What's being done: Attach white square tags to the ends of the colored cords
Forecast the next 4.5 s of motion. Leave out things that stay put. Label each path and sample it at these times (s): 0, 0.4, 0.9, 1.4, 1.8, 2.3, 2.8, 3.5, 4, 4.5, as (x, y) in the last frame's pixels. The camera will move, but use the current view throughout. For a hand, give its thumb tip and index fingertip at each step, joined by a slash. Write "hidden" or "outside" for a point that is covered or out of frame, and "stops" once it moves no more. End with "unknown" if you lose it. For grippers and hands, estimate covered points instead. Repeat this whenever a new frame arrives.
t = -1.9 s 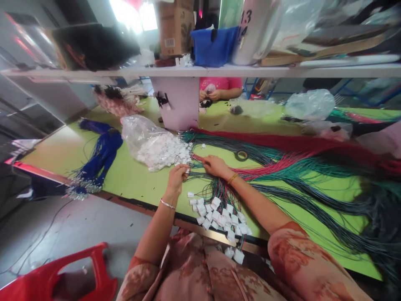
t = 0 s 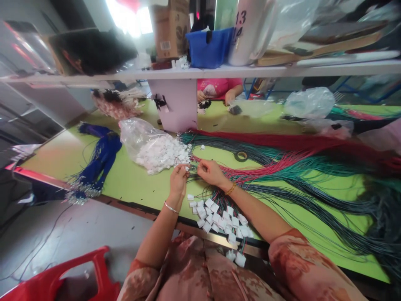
right hand: (199, 171)/(200, 174) (198, 173)/(200, 176) (198, 174)/(199, 176) (198, 175)/(199, 177) (197, 174)/(199, 176) (195, 175)/(199, 178) (195, 156)/(196, 158) (196, 164)/(197, 167) (197, 170)/(200, 174) (196, 172)/(199, 175)

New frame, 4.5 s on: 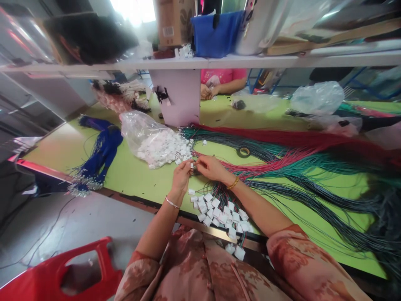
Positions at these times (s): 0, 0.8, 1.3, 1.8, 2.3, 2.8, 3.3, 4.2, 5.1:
white square tag: (192, 166) (242, 210) hidden hidden hidden hidden hidden hidden hidden
left hand: (192, 163)/(193, 161) (241, 217)/(249, 216) (178, 163)/(180, 165) unknown
right hand: (197, 166)/(200, 170) (199, 170)/(199, 170) (201, 169)/(200, 170) (197, 168)/(197, 169) (197, 162)/(198, 163) (198, 166)/(198, 168) (197, 166)/(197, 168) (197, 160)/(198, 161) (200, 167)/(201, 169)

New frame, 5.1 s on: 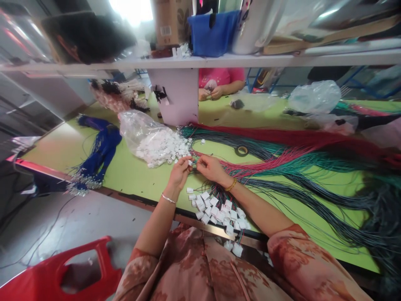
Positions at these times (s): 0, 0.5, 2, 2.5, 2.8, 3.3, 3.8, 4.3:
white square tag: hidden hidden hidden hidden hidden hidden (174, 157) (189, 158)
left hand: (190, 161)/(191, 159) (194, 163)/(194, 160) (191, 161)/(190, 161) (194, 162)/(194, 163) (198, 165)/(198, 164) (198, 170)/(199, 171) (178, 160)/(176, 157) (188, 159)/(187, 155)

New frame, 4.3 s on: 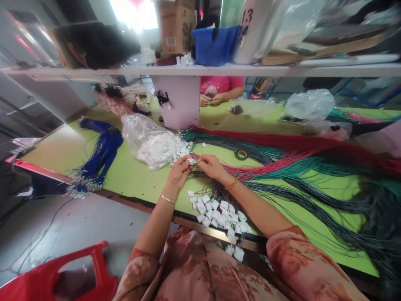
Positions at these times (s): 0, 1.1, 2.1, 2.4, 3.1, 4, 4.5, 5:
white square tag: (191, 161) (189, 168) (191, 165) (193, 166) (191, 165) (191, 167) (193, 167) (194, 168)
left hand: (190, 161)/(189, 157) (189, 167)/(188, 165) (191, 163)/(189, 164) (193, 165)/(192, 165) (193, 165)/(191, 165) (191, 165)/(190, 164) (193, 164)/(192, 165) (194, 164)/(192, 168)
right hand: (198, 163)/(200, 167) (204, 162)/(205, 164) (199, 166)/(201, 169) (199, 165)/(203, 169) (199, 158)/(200, 161) (196, 158)/(197, 159) (200, 168)/(199, 168) (198, 169)/(199, 171)

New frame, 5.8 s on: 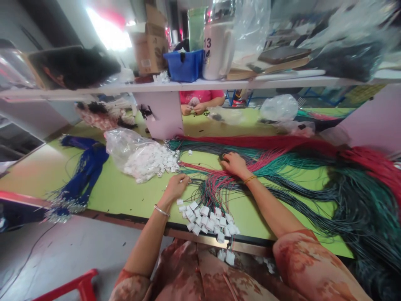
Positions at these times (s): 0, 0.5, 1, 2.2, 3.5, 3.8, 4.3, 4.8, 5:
black tape roll: (224, 157) (195, 176) hidden (195, 193) (198, 186) (215, 160) (220, 160) stops
right hand: (222, 162)/(223, 162) (193, 182)/(198, 183) (192, 170)/(194, 172) (192, 185)/(197, 190) (199, 183)/(192, 175) (214, 159)/(216, 156) (191, 180)/(190, 182) (189, 177)/(189, 178) (177, 175)/(178, 177)

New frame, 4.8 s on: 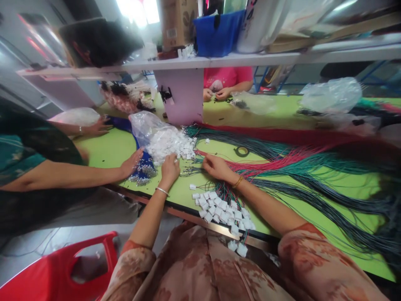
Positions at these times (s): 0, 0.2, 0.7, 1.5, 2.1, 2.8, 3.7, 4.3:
white square tag: hidden (181, 156) (189, 160) (190, 163) (191, 160) (196, 163) stops
left hand: (178, 162)/(179, 160) (181, 156)/(181, 157) (189, 158)/(190, 158) (192, 162)/(192, 161) (191, 159)/(189, 158) (196, 161)/(195, 160) stops
right hand: (205, 165)/(204, 166) (193, 161)/(194, 164) (197, 164)/(197, 165) (208, 159)/(209, 161) (199, 155)/(201, 158) (199, 162)/(205, 167) (208, 153)/(209, 154) (210, 151)/(211, 154)

